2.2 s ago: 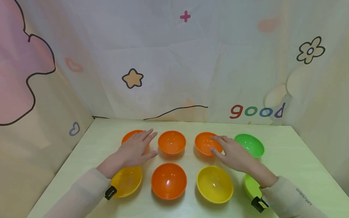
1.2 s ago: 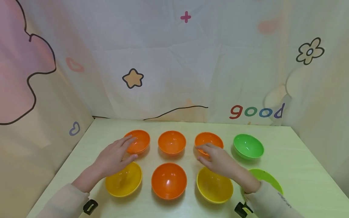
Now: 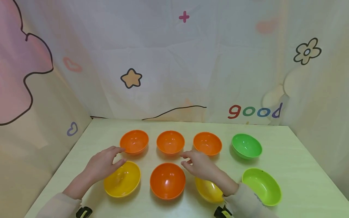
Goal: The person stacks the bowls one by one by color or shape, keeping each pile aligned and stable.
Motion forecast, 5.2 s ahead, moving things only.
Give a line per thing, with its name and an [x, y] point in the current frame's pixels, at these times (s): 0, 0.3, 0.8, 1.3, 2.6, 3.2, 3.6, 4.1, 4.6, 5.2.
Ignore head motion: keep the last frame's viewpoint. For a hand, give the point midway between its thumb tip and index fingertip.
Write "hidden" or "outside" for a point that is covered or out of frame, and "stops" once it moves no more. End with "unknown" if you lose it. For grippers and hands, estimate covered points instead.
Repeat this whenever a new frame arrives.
yellow plastic bowl: [123, 180] [123, 180] [123, 180] [123, 180] [122, 179] [122, 179] [122, 179] [123, 172] [131, 168] [145, 167]
left hand: [130, 153] [129, 156] [129, 159] [128, 162] [125, 163] [125, 163] [125, 162] [127, 155] [134, 151] [147, 149]

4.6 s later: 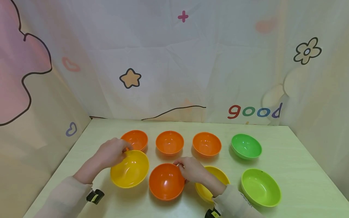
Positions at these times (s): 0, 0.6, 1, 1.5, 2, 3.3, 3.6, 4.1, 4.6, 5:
yellow plastic bowl: [130, 169] [144, 168] [152, 169] [159, 173] [162, 176] [166, 180] stops
left hand: [133, 151] [146, 149] [153, 150] [160, 153] [162, 156] [166, 160] stops

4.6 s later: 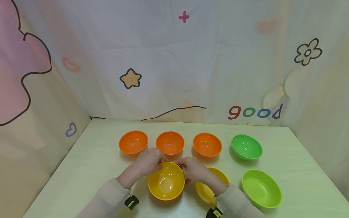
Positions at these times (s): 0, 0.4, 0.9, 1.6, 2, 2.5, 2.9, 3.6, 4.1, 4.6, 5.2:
left hand: [166, 161] [166, 161] [166, 162] [167, 161] [167, 162] [164, 157] [159, 156] [155, 160] [156, 164] stops

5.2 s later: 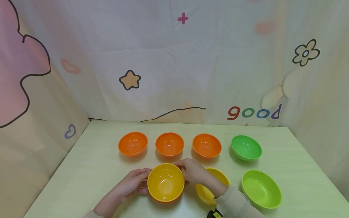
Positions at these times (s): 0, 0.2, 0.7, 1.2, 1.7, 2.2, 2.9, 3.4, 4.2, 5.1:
right hand: [176, 166] [176, 166] [177, 165] [178, 162] [182, 158] [191, 158] [206, 159] [213, 162] [216, 169] [217, 170]

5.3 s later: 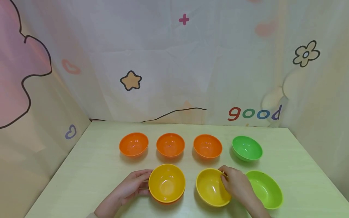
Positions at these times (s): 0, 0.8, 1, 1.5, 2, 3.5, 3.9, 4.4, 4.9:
yellow plastic bowl: [214, 188] [214, 187] [213, 184] [210, 178] [205, 171] [172, 174] [169, 178] [168, 179] [167, 180]
right hand: [218, 170] [218, 171] [218, 168] [217, 163] [212, 156] [181, 157] [178, 159] [177, 160] [176, 160]

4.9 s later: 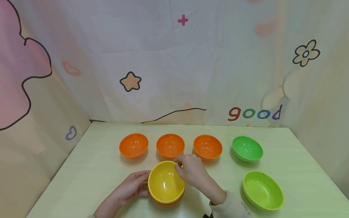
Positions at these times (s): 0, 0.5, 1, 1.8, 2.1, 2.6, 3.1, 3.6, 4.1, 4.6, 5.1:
right hand: [175, 161] [175, 161] [175, 162] [175, 162] [175, 161] [174, 162] [174, 162] [174, 162] [174, 161] [175, 160] [183, 158]

